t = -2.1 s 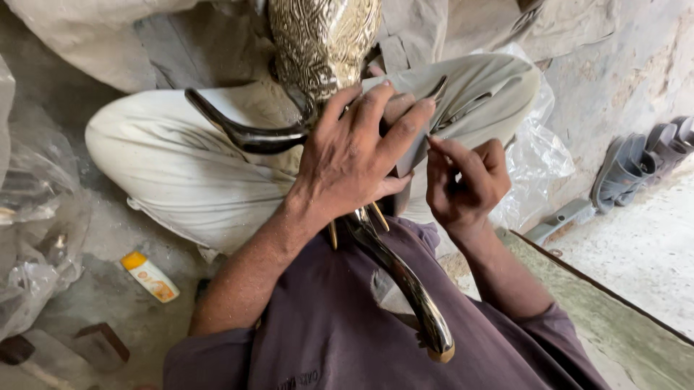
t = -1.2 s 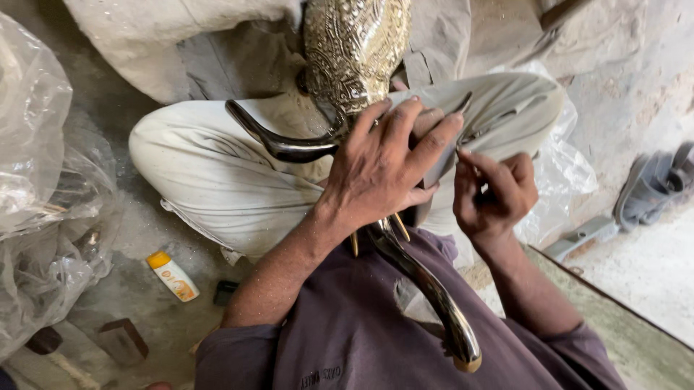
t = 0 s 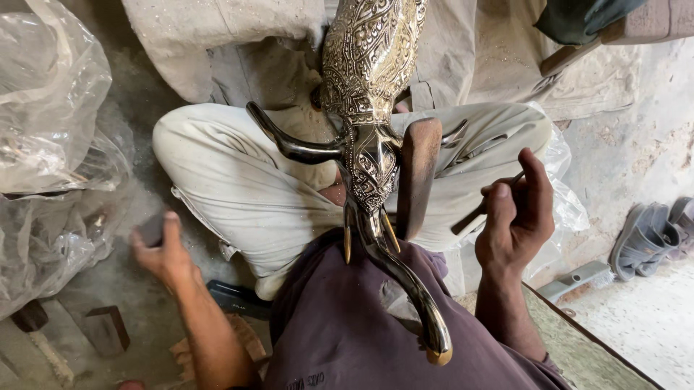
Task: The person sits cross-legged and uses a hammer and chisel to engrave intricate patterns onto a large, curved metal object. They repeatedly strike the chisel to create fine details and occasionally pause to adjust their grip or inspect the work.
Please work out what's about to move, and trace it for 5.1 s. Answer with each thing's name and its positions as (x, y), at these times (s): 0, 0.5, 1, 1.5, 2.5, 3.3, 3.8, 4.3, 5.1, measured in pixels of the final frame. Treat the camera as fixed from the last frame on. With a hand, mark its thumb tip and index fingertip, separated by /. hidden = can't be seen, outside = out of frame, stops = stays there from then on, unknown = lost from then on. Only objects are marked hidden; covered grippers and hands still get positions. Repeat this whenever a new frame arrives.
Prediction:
engraved brass elephant figure: (367, 121) (367, 121) (367, 121) (380, 129) (375, 105) (380, 100) (379, 100) (380, 105) (377, 79)
wooden striking baton: (418, 173) (418, 173) (421, 178) (595, 62) (531, 33) (529, 48) (523, 48) (518, 80) (543, 51)
small engraving chisel: (483, 208) (390, 239) (316, 95) (398, 72) (410, 79) (411, 78) (407, 77) (408, 86) (413, 87)
left hand: (178, 211)/(132, 216) (296, 242)/(284, 218) (339, 107)/(326, 95) (414, 96)/(399, 67) (412, 108)/(408, 81) (411, 112)/(416, 83) (410, 110)/(414, 82) (411, 113)/(416, 81) (412, 121)/(398, 95)
right hand: (500, 185)/(527, 156) (443, 244)/(452, 226) (406, 225)/(419, 187) (538, 122)/(576, 85) (543, 101)/(531, 61) (551, 101)/(538, 65) (540, 105)/(535, 66) (543, 99)/(533, 66) (535, 120)/(538, 80)

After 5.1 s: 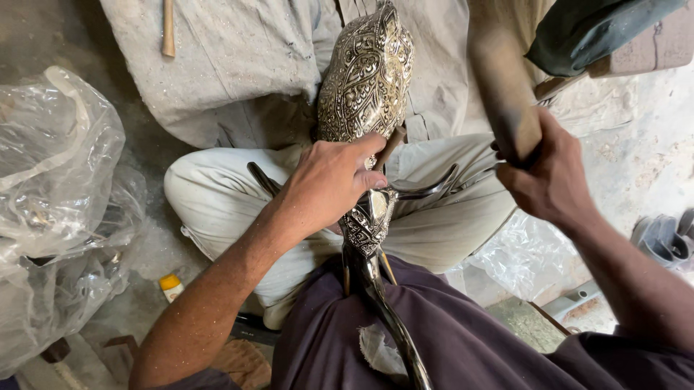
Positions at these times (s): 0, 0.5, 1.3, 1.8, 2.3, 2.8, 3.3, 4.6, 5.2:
engraved brass elephant figure: (358, 130) (356, 132) (354, 141) (354, 149) (356, 145) (352, 149) (351, 154) (341, 124) (345, 135)
wooden striking baton: (510, 103) (484, 139) (513, 102) (503, 139) (523, 96) (510, 127) (520, 107) (423, 150) (413, 171)
small engraving chisel: (387, 149) (384, 155) (381, 159) (383, 166) (384, 166) (384, 168) (384, 172) (348, 198) (350, 208)
left hand: (389, 181)/(374, 156) (387, 184)/(373, 157) (383, 187)/(373, 162) (389, 190)/(376, 169) (392, 193)/(379, 172) (391, 193)/(376, 174) (389, 194)/(378, 176) (364, 209)/(354, 200) (368, 212)/(361, 206)
right hand: (507, 165)/(508, 127) (508, 170)/(503, 139) (515, 159)/(510, 129) (535, 155)/(520, 126) (553, 140)/(541, 120) (559, 131)/(539, 109) (549, 130)/(545, 100) (486, 137)/(470, 116) (477, 170)/(456, 134)

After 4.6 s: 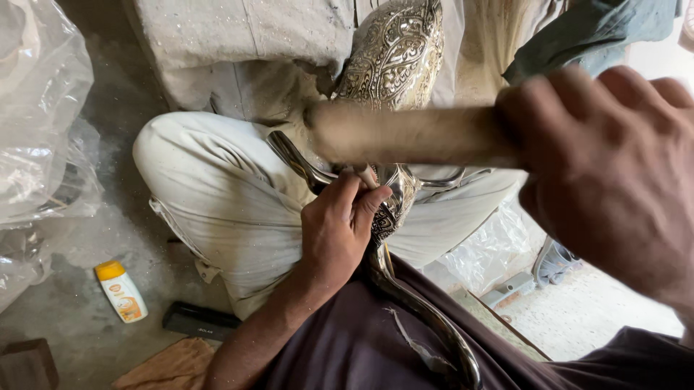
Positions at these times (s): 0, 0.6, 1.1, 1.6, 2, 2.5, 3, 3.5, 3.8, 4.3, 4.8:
engraved brass elephant figure: (377, 97) (372, 112) (369, 119) (374, 114) (372, 127) (370, 140) (368, 138) (372, 116) (370, 141) (374, 145) (371, 148)
wooden striking baton: (466, 136) (458, 155) (458, 155) (455, 166) (463, 176) (447, 197) (456, 174) (458, 167) (460, 178) (469, 186) (474, 192)
small engraving chisel: (368, 178) (361, 190) hidden hidden hidden hidden hidden hidden hidden hidden hidden
left hand: (387, 191)/(371, 181) (384, 196)/(371, 191) (381, 195)/(369, 187) (381, 207)/(369, 200) (381, 211)/(369, 200) (377, 221)/(374, 203) (385, 217)/(376, 208) (387, 219)/(372, 215) (386, 218)/(372, 213) (393, 223)/(382, 210) (389, 223)/(378, 213)
right hand: (533, 132)/(528, 109) (526, 160)/(517, 122) (529, 146)/(517, 114) (523, 165)/(516, 144) (516, 163)/(512, 144) (515, 170)/(511, 142) (518, 161)/(503, 138) (516, 164)/(510, 138) (515, 162)/(510, 139) (529, 180)/(511, 146) (526, 198)/(517, 157)

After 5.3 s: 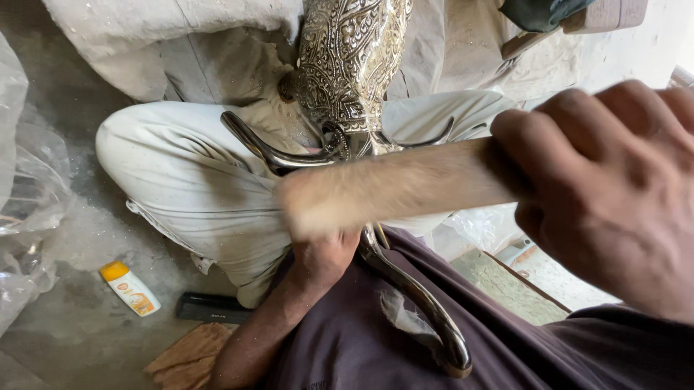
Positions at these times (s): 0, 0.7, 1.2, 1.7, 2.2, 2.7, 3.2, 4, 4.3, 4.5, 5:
engraved brass elephant figure: (347, 121) (370, 120) (393, 87) (391, 88) (379, 89) (373, 93) (373, 94) (369, 100) (358, 109) (372, 106) (370, 108)
wooden striking baton: (450, 179) (572, 109) (497, 127) (502, 117) (481, 139) (482, 137) (508, 110) (490, 134) (488, 146) (505, 148) (506, 132)
small engraving chisel: hidden (273, 171) (421, 117) (431, 117) (428, 123) (424, 124) (423, 122) (420, 131) (401, 142) (413, 143) (412, 139)
left hand: (367, 206)/(352, 189) (318, 171)/(302, 158) (428, 136)/(422, 92) (431, 140)/(430, 105) (427, 146)/(427, 109) (419, 146)/(422, 114) (422, 148)/(418, 116) (417, 155)/(417, 119) (408, 162)/(399, 135) (419, 159)/(421, 124) (417, 161)/(417, 126)
right hand: (517, 169)/(507, 133) (504, 155)/(540, 134) (479, 182)/(499, 144) (503, 168)/(508, 132) (499, 173)/(502, 136) (502, 163)/(510, 129) (503, 159)/(507, 120) (502, 154)/(509, 119) (517, 156)/(517, 124) (533, 152)/(537, 122) (514, 157)/(521, 129)

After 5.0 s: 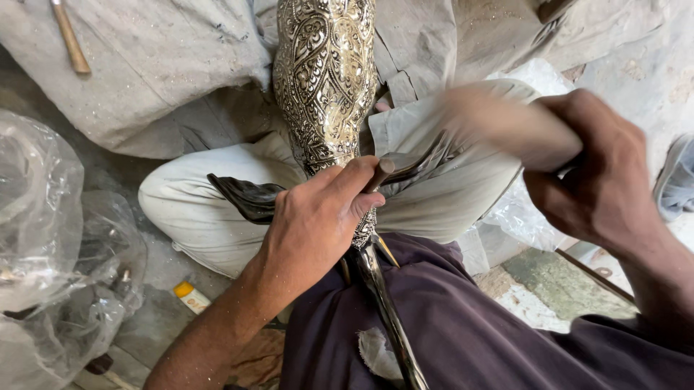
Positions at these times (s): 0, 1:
wooden striking baton: (520, 130) (493, 167)
small engraving chisel: (377, 179) (382, 195)
left hand: (386, 200)/(380, 165) (388, 208)/(387, 178)
right hand: (534, 159)/(541, 123) (537, 166)/(535, 140)

